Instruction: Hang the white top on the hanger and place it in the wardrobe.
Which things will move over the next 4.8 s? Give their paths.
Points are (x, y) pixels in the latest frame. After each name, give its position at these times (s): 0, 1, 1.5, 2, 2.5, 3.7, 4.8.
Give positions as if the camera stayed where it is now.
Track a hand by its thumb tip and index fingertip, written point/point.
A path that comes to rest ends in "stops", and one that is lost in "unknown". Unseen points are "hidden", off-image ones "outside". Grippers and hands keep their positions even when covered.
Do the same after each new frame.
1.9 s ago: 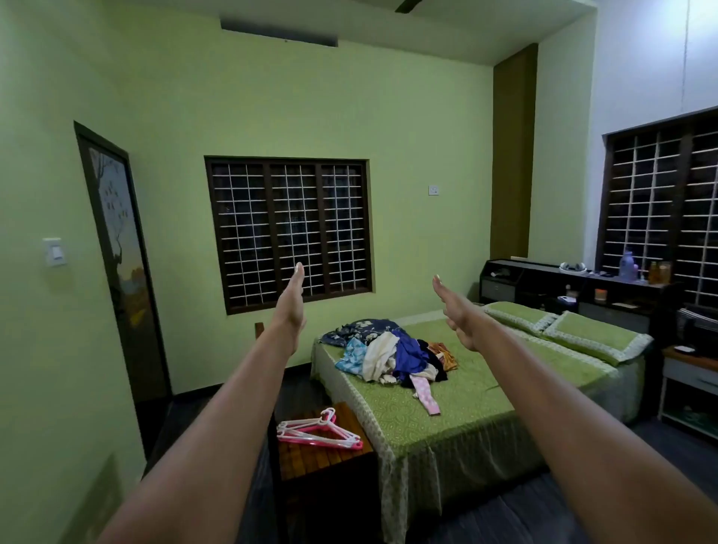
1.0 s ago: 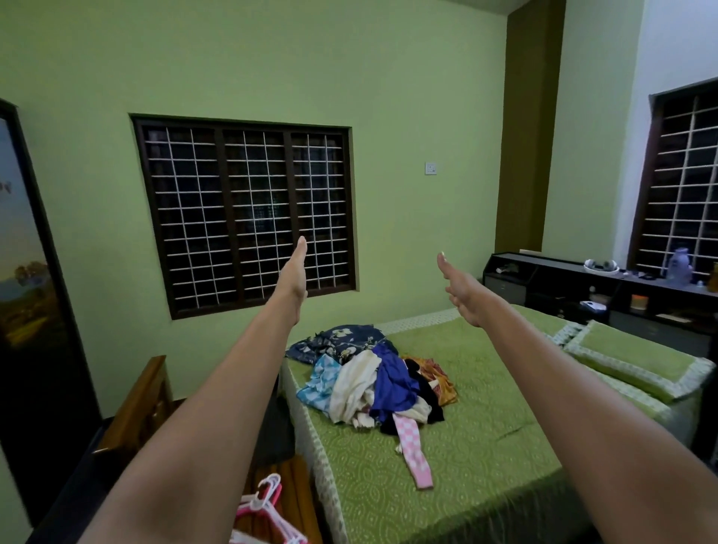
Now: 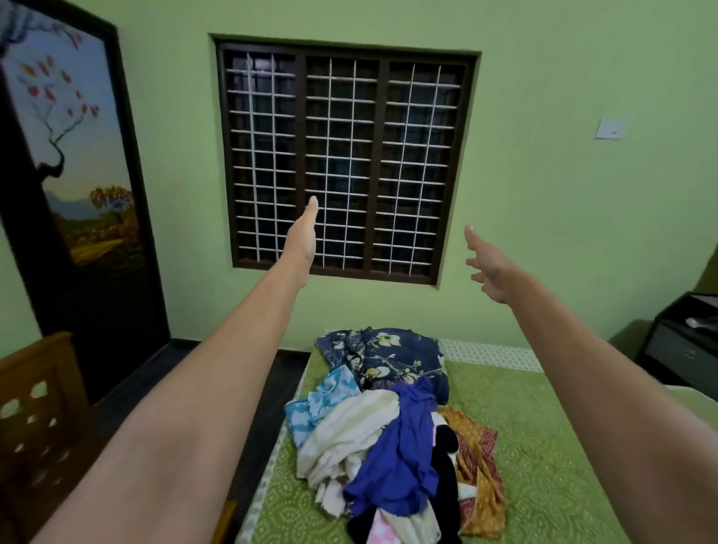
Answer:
white striped top: (344, 435) (344, 435) (358, 423) (361, 420) (422, 405) (395, 432) (401, 447)
left hand: (319, 202)/(315, 214) (363, 435)/(351, 424) (364, 436)/(358, 434) (371, 438)/(364, 436) (396, 371)/(401, 340) (370, 314)/(365, 309) (380, 331)/(375, 339)
right hand: (466, 227)/(467, 246) (396, 420)/(398, 428) (393, 425)/(396, 432) (380, 407)/(383, 403) (418, 335)/(418, 335) (388, 341)/(396, 326) (445, 349)/(432, 350)

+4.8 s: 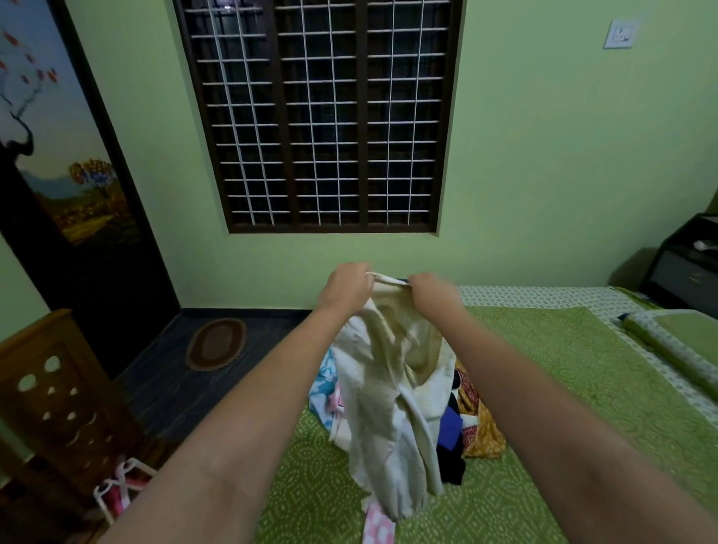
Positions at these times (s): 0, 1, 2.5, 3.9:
white striped top: (395, 387) (386, 461) (308, 433) (388, 463)
white plastic hanger: hidden hidden (137, 489) (417, 420)
left hand: (363, 279)/(358, 287) (324, 386)/(318, 396) (90, 520)/(97, 529) (389, 424)/(387, 418)
right hand: (431, 291)/(419, 293) (466, 394)/(473, 403) (186, 468)/(180, 474) (439, 418)/(434, 421)

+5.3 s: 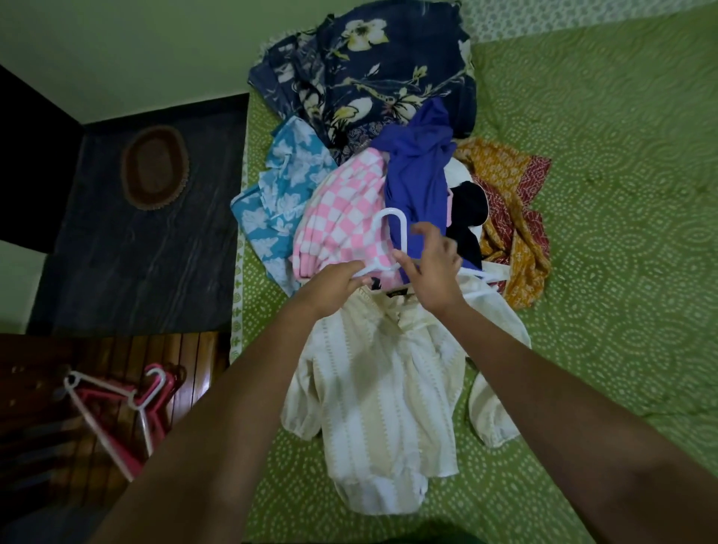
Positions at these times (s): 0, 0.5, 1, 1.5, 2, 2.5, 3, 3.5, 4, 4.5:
white striped top: (387, 387) (396, 419) (360, 474) outside outside outside outside outside outside hidden
white plastic hanger: (404, 265) (413, 269) (369, 361) outside outside outside outside outside hidden hidden
left hand: (370, 279)/(361, 285) (367, 286)/(365, 287) (285, 361)/(298, 338) (233, 509)/(254, 463) (230, 531)/(267, 489) (296, 536)/outside (340, 517)/(391, 497) outside/(585, 528) unknown
right hand: (399, 250)/(408, 246) (370, 342)/(374, 328) (425, 447)/(441, 434) (653, 532)/(646, 488) outside outside outside outside unknown

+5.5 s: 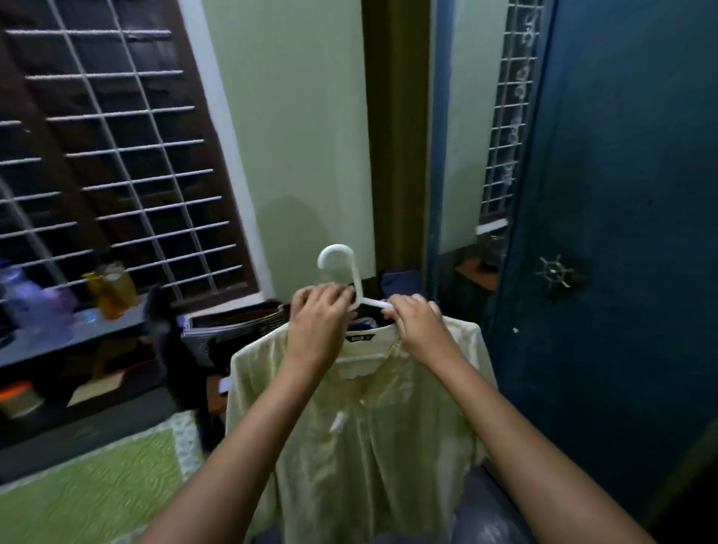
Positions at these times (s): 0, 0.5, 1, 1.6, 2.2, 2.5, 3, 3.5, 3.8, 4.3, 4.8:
white striped top: (365, 432) (424, 355) (459, 325) (450, 305) (390, 295) (386, 308) (413, 316) (468, 257) (497, 235) (495, 246) (391, 224)
white plastic hanger: (361, 305) (423, 278) (456, 267) (443, 261) (444, 235) (479, 225) (536, 234) (579, 182) (601, 175) (540, 193) (434, 165)
plain teal wardrobe door: (617, 258) (617, 258) (628, 226) (635, 233) (669, 246) outside outside hidden hidden hidden hidden
mirrored wardrobe door: (477, 191) (477, 191) (477, 191) (477, 191) (477, 191) (477, 191) (477, 191) (477, 191) (451, 90) (426, 120) (349, 128)
left hand: (353, 323)/(350, 304) (420, 276)/(418, 279) (449, 264)/(451, 268) (434, 263)/(436, 264) (445, 234)/(448, 233) (481, 220)/(488, 223) (549, 230)/(556, 233) (563, 167)/(575, 150) (563, 169)/(572, 149) (496, 181)/(486, 184) (358, 165)/(325, 140)
right hand: (392, 305)/(392, 311) (530, 251)/(558, 247) (541, 259)/(556, 262) (534, 266)/(541, 276) (500, 218)/(558, 212) (637, 263)/outside (638, 268)/(702, 228) (622, 206)/(637, 221) (636, 202)/(644, 219) (567, 198)/(585, 212) (452, 165)/(468, 175)

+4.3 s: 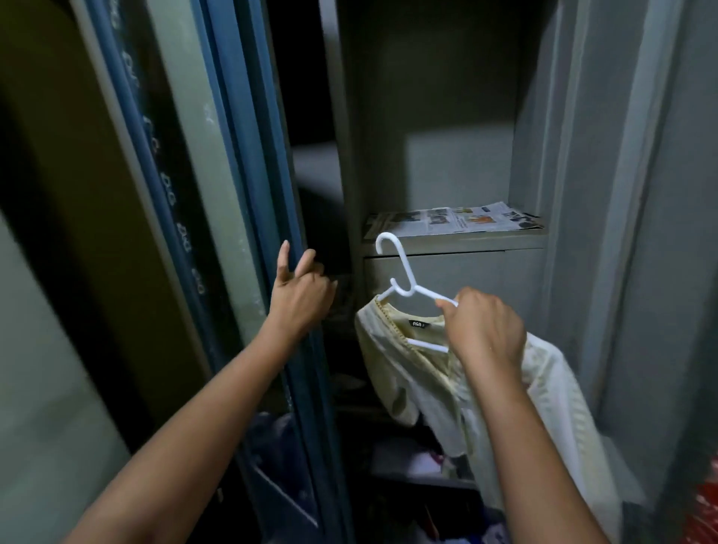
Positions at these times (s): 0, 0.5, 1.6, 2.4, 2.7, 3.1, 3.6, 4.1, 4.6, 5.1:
white striped top: (466, 404) (266, 461) (244, 265) (450, 106) (464, 107) (474, 110) (473, 100) stops
white plastic hanger: (417, 297) (273, 298) (418, 30) outside outside outside stops
mirrored wardrobe door: (219, 236) (94, 261) (199, 292) (199, 292) (199, 292) (199, 292) (199, 292) (199, 292) (199, 292) hidden
left hand: (328, 290)/(315, 296) (62, 341)/outside (288, 178)/(249, 123) (380, 65)/(337, 20) (380, 67)/(341, 24) (381, 67)/(342, 24) (378, 100)/(344, 54) (320, 190)/(305, 190) (300, 244)/(310, 247) outside
right hand: (443, 295)/(459, 303) (292, 293)/(316, 299) (444, 0)/(486, 23) outside outside outside (477, 171)/(505, 159) (413, 199)/(435, 207) (405, 276)/(452, 285) unknown

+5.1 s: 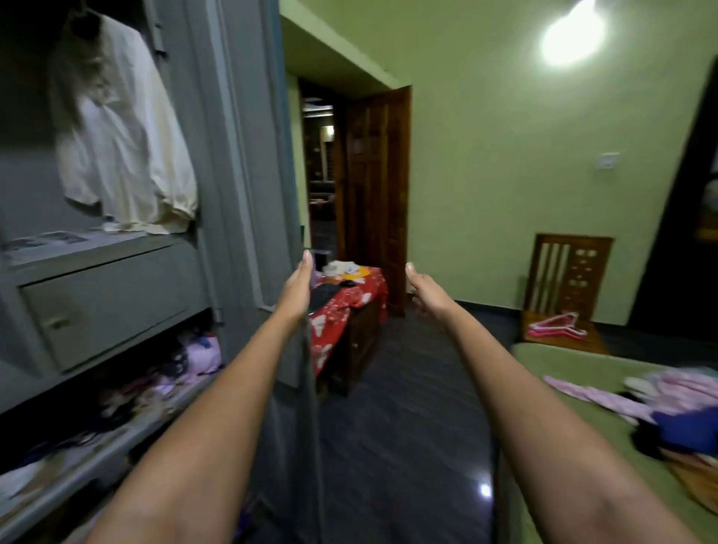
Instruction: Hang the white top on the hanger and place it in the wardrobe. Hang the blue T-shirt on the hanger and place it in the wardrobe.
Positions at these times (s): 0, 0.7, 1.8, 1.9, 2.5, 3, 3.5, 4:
blue T-shirt: (687, 428) (687, 428) (687, 428) (687, 428) (687, 428) (687, 428) (687, 428) outside
left hand: (319, 252)/(326, 264) (460, 241)/(456, 247) (479, 174)/(477, 179) (492, 176)/(492, 181) (581, 170)/(593, 175) (633, 188)/(652, 199) (700, 286)/(702, 292) (681, 389)/(678, 394)
right hand: (414, 262)/(411, 279) (540, 258)/(543, 272) (525, 179)/(529, 185) (533, 182)/(538, 189) (629, 186)/(648, 196) (669, 205)/(695, 222) outside (694, 399)/outside

